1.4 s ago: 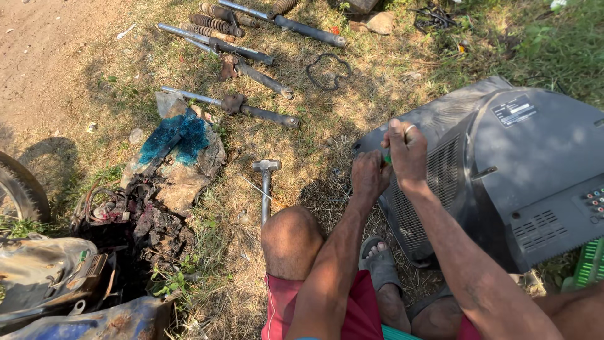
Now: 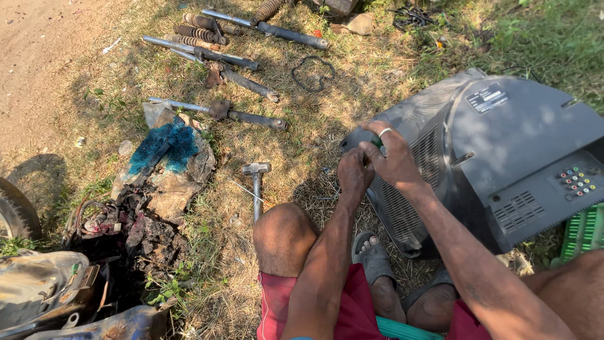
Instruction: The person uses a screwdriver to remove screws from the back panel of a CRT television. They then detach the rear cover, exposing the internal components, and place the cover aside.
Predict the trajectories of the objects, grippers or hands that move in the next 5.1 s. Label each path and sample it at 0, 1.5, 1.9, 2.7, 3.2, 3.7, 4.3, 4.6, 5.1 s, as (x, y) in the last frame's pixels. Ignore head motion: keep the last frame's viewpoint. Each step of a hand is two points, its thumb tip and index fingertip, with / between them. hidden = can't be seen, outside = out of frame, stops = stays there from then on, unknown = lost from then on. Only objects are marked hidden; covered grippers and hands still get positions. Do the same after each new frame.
green-handled screwdriver with yellow shaft: (374, 144) (379, 144) (387, 156) (438, 249) (435, 252) (442, 253) (435, 276) (443, 265) (443, 252)
left hand: (369, 158)/(365, 160) (374, 156)/(369, 157) (386, 163)/(384, 157) (427, 261)/(423, 255) (420, 261)/(424, 253) (423, 261)/(439, 252) (419, 270)/(435, 265) (427, 262)/(439, 254) (427, 255)/(433, 250)
right hand: (361, 143)/(366, 126) (371, 148)/(380, 130) (390, 154)/(386, 127) (442, 255)/(452, 239) (439, 258)/(446, 243) (450, 250)/(466, 242) (429, 286)/(438, 279) (443, 269)/(451, 261) (464, 225)/(447, 240)

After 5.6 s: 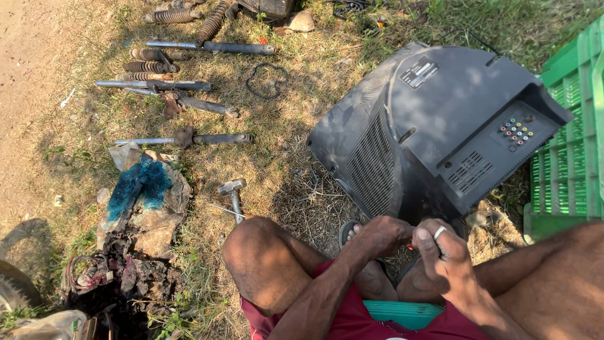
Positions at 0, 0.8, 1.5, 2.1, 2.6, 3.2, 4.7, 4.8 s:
green-handled screwdriver with yellow shaft: (413, 240) (408, 230) (404, 237) (401, 226) (412, 224) (412, 232) (420, 227) (417, 227)
left hand: (405, 241)/(409, 237) (407, 237)/(405, 233) (406, 237)/(409, 237) (406, 234)/(405, 227) (414, 233)/(411, 220) (409, 234)/(407, 230) (418, 234)/(409, 229) (418, 233)/(410, 224)
right hand: (420, 230)/(417, 241) (420, 213)/(409, 231) (415, 218)/(418, 246) (409, 212)/(406, 229) (413, 209)/(416, 206) (419, 216)/(412, 223) (447, 210)/(425, 218) (444, 211)/(423, 220)

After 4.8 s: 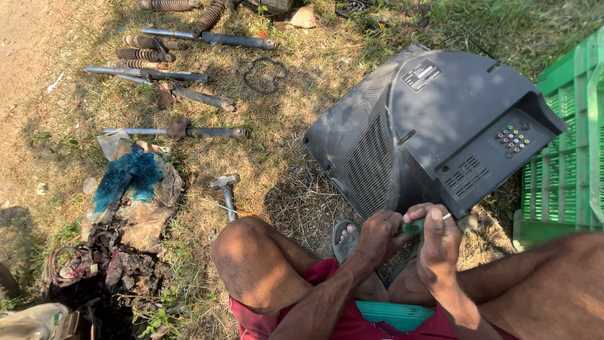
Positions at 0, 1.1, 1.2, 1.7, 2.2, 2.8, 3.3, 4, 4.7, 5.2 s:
green-handled screwdriver with yellow shaft: (409, 229) (402, 226) (398, 226) (399, 219) (408, 224) (509, 239) (434, 254) (437, 221) (438, 240) (438, 259)
left hand: (409, 234)/(401, 225) (401, 239)/(396, 226) (403, 234)/(396, 219) (396, 232)/(398, 222) (403, 233)/(401, 222) (396, 224)/(396, 216) (412, 220)/(388, 187) (419, 166)/(380, 140) (422, 184)/(379, 146) (401, 197)/(381, 156)
right hand: (436, 213)/(415, 221) (429, 211)/(398, 222) (413, 216)/(392, 220) (410, 221)/(404, 203) (419, 218)/(418, 191) (565, 214)/(596, 198) (476, 202)/(471, 204) (483, 158)/(483, 163) (421, 189)/(440, 184) (404, 176)/(425, 172)

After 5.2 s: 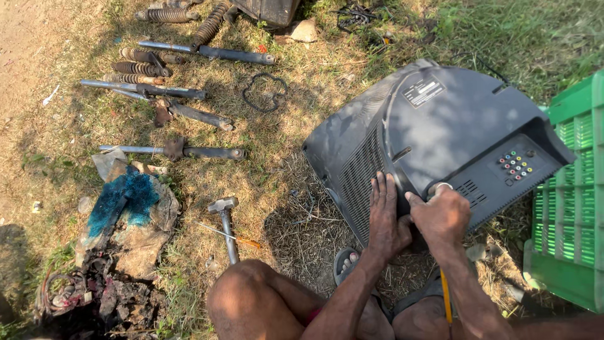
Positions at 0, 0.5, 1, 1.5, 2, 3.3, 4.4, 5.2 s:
gray CRT television: (429, 151) (429, 153) (430, 151) (429, 152) (426, 155) (427, 163) (405, 154) (396, 157)
green-handled screwdriver with yellow shaft: (444, 286) (441, 269) (455, 277) (470, 285) (481, 263) (546, 242) (516, 273) hidden
left hand: (406, 218)/(386, 177) (379, 201)/(361, 178) (360, 226)/(355, 222) (351, 216)/(356, 223) (349, 218)/(357, 223) (463, 249)/(401, 209) (390, 236)/(377, 189) (442, 212)/(446, 190)
right hand: (409, 196)/(431, 193) (405, 197)/(425, 197) (410, 200)/(430, 200) (416, 198)/(432, 191) (464, 180)/(465, 186) (543, 164)/(558, 163) (494, 189)/(513, 179) (482, 180)/(500, 178)

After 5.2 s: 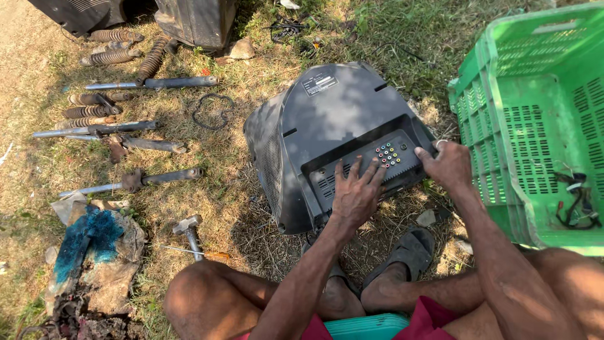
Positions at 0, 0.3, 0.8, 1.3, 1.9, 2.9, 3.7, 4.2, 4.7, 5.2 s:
gray CRT television: (335, 146) (335, 148) (335, 152) (338, 150) (331, 169) stops
green-handled screwdriver with yellow shaft: hidden hidden (464, 222) (510, 225) (493, 247) (431, 116) (411, 122) (409, 131) (411, 123) (410, 123)
left hand: (384, 188)/(383, 168) (381, 192)/(384, 173) (367, 212)/(365, 194) (331, 187)/(295, 154) (294, 204)/(278, 165) (426, 131)/(429, 116) (407, 139)/(408, 134) (399, 145)/(404, 144) (400, 143)/(401, 139) (400, 140)/(400, 134)
right hand: (417, 153)/(433, 148) (420, 156)/(434, 148) (447, 157)/(448, 156) (419, 162)/(444, 159) (400, 202)/(421, 201) (471, 38)/(452, 59) (426, 85)/(418, 101) (418, 94)/(413, 110) (420, 84)/(409, 98) (419, 86)/(411, 95)

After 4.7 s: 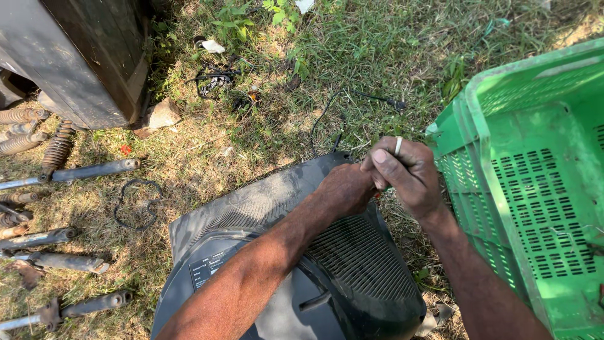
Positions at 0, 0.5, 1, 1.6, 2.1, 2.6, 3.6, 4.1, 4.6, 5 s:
gray CRT television: (288, 264) (288, 264) (276, 268) (281, 276) (283, 273) (291, 270) stops
green-handled screwdriver with yellow shaft: (380, 183) (380, 182) (404, 237) (449, 273) (457, 262) (454, 281) (469, 292) (462, 284) (472, 287) (460, 281)
left hand: (374, 196)/(375, 189) (374, 192)/(372, 183) (229, 199)/(229, 200) (335, 317)/(336, 252) (333, 305)/(336, 240) (401, 279)/(387, 259) (455, 297)/(456, 287) (436, 284)/(442, 282) (450, 289)/(456, 291) (452, 285)/(449, 287)
right hand: (378, 153)/(368, 168) (379, 150)/(371, 159) (306, 225)/(329, 209) (348, 307)/(342, 230) (358, 289)/(350, 220) (438, 214)/(432, 201) (499, 299)/(470, 276) (488, 283)/(453, 258) (499, 286)/(462, 262) (491, 256)/(469, 281)

